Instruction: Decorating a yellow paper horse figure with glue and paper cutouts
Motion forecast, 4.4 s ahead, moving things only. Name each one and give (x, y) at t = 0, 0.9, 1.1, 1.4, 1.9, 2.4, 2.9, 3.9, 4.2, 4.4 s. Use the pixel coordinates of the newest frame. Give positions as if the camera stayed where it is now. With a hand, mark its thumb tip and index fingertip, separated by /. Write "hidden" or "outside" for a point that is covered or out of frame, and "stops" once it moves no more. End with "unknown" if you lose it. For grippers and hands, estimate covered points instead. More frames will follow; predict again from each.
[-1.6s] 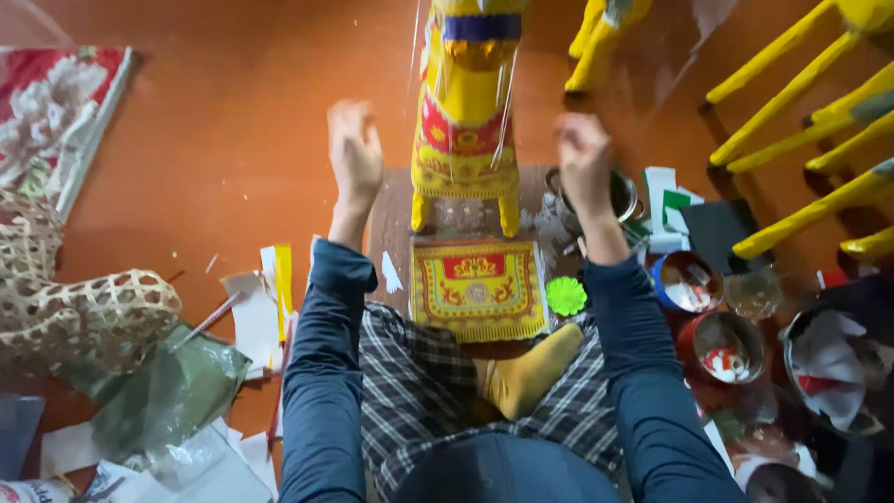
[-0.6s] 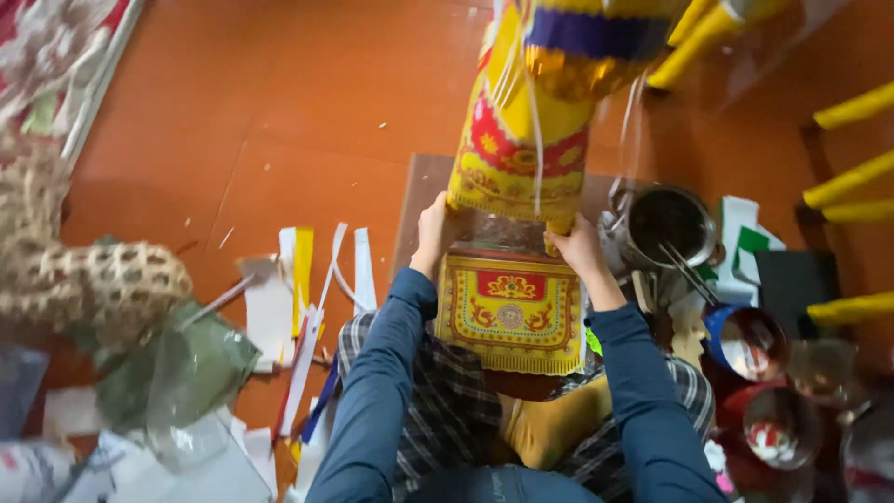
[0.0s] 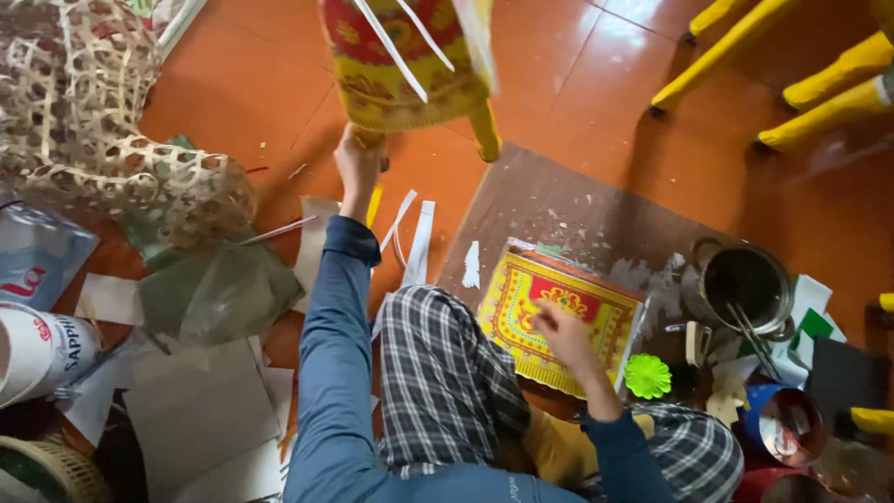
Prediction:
decorated yellow paper horse: (408, 53) (249, 80) (299, 41) stops
plain yellow paper horse: (740, 31) (740, 31) (740, 31) (740, 31) (740, 31) outside outside (775, 225) (750, 206) (716, 182)
left hand: (391, 136)/(377, 129) (293, 159)/(255, 142) (311, 164)/(268, 150) (496, 248)/(497, 232) (574, 283)/(555, 287) (567, 290)/(551, 296) (567, 292)/(553, 297) (565, 273)/(558, 233) (566, 269)/(554, 254) (551, 271)/(543, 251)
right hand: (534, 320)/(532, 299) (536, 349)/(531, 335) (533, 351)/(529, 335) (561, 334)/(559, 321) (694, 134)/(689, 129) outside outside (607, 209)/(626, 194) (633, 317)/(635, 306) (737, 336)/(735, 326)

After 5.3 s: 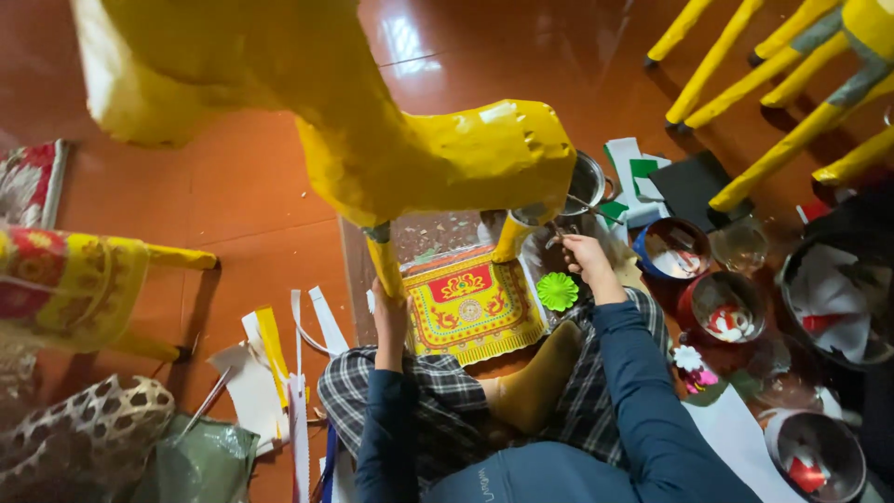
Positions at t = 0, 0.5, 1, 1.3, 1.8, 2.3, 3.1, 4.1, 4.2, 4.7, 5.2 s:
plain yellow paper horse: (426, 154) (431, 153) (436, 147) (429, 146) (433, 147) (444, 141) (433, 142) (426, 153) (419, 155) (398, 164) (422, 148)
thin glue brush: (562, 238) (492, 137) (312, 123) (326, 125) (297, 112) (404, 147) (579, 194) (582, 198) (578, 202) (559, 223) (558, 194)
left hand: (415, 296)/(382, 272) (414, 300)/(399, 293) (409, 293)/(391, 286) (409, 294)/(390, 285) (408, 291)/(392, 283) (406, 289)/(392, 280) (411, 287)/(395, 278) (415, 296)/(398, 287) (415, 296)/(395, 287) (404, 303)/(390, 291) (409, 296)/(391, 282)
right hand: (565, 238)/(560, 233) (525, 208)/(515, 193) (414, 197)/(398, 166) (428, 193)/(413, 168) (411, 175)/(393, 150) (466, 197)/(449, 179) (569, 237)/(573, 235) (589, 206)/(590, 210) (580, 202)/(583, 205) (567, 247)/(565, 235) (567, 242)/(567, 235)

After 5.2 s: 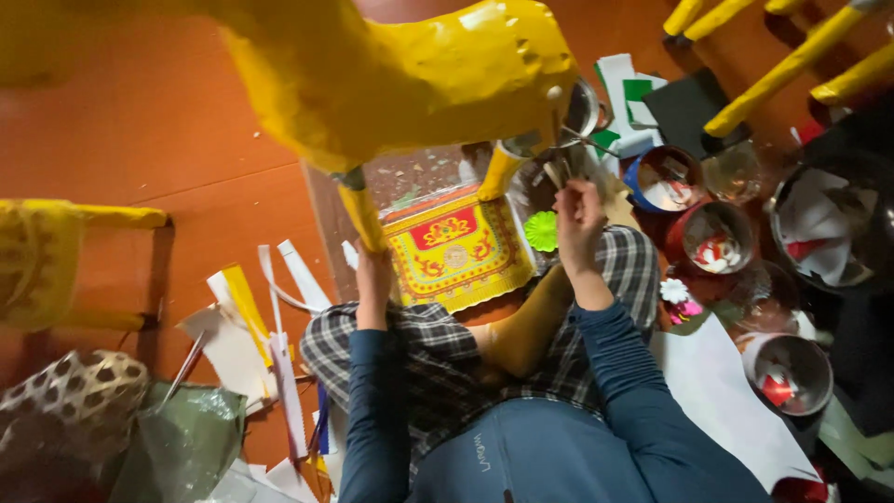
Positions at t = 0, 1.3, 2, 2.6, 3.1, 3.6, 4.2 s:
plain yellow paper horse: (398, 81) (420, 88) (440, 101) stops
thin glue brush: (559, 137) (602, 146) (465, 224) (463, 214) (501, 276) (471, 255) (585, 148)
left hand: (392, 249)/(372, 235) (404, 249)/(380, 236) (438, 295)/(429, 267) (437, 298)/(431, 271) (384, 284)/(381, 284) (272, 258)/(259, 255) (287, 265)/(289, 262)
right hand: (563, 190)/(563, 182) (610, 171)/(606, 160) (497, 229)/(491, 227) (494, 222)/(491, 222) (528, 262)/(529, 262) (495, 265)/(497, 270) (578, 199)/(584, 184)

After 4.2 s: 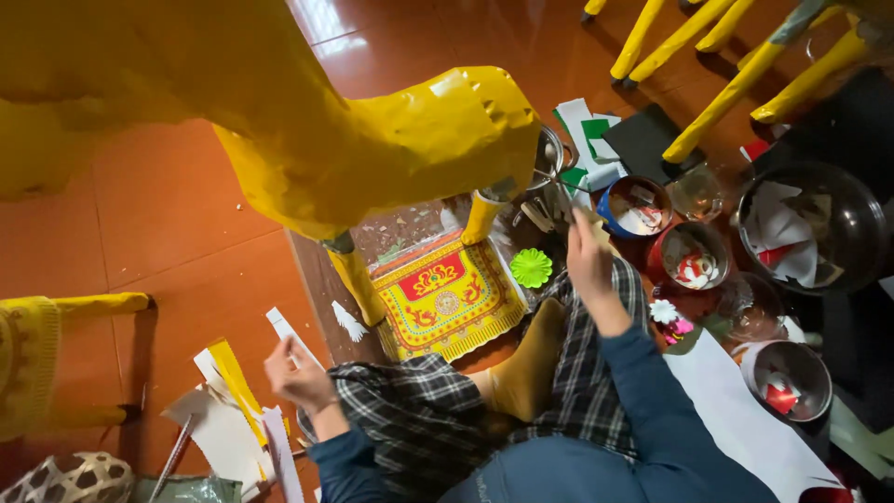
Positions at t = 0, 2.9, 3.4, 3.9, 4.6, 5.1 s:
thin glue brush: (562, 184) hidden hidden hidden (569, 162) (569, 162)
long thin white paper strip: (291, 361) hidden (296, 216) stops
right hand: (564, 231)/(567, 217) (546, 269)/(543, 252) (556, 270)/(562, 271) (663, 248)/(657, 239) (719, 290)/(728, 292) (728, 300)/(746, 309)

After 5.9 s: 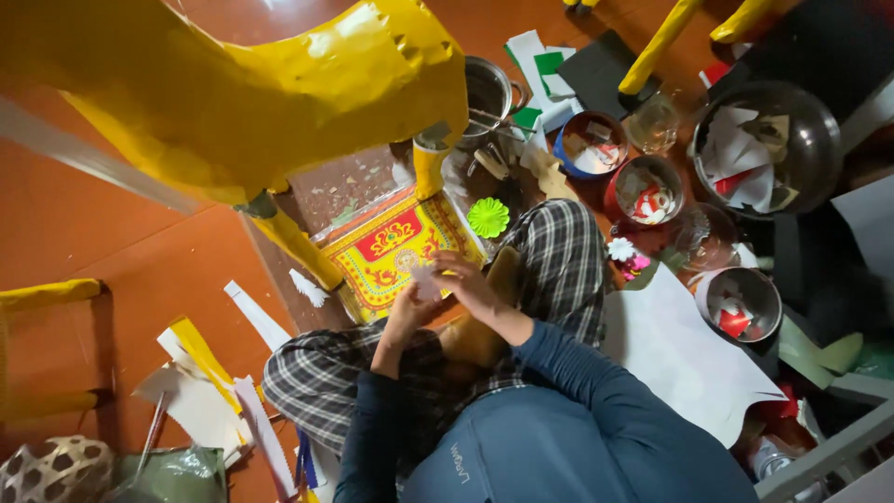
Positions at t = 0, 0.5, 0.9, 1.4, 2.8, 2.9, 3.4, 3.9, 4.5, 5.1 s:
small pale paper cutout: (426, 284) (448, 265) hidden hidden hidden hidden outside outside outside hidden
left hand: (443, 296)/(434, 282) (436, 290)/(438, 291) (430, 288)/(434, 283) (433, 281)/(434, 276) (361, 233)/(353, 240) (356, 227)/(347, 236) (128, 97)/outside outside outside unknown
right hand: (431, 278)/(431, 270) (456, 248)/(451, 246) (461, 95)/(467, 82) (470, 94)/(462, 78) (375, 244)/(353, 223) (365, 234)/(352, 228) outside outside outside unknown

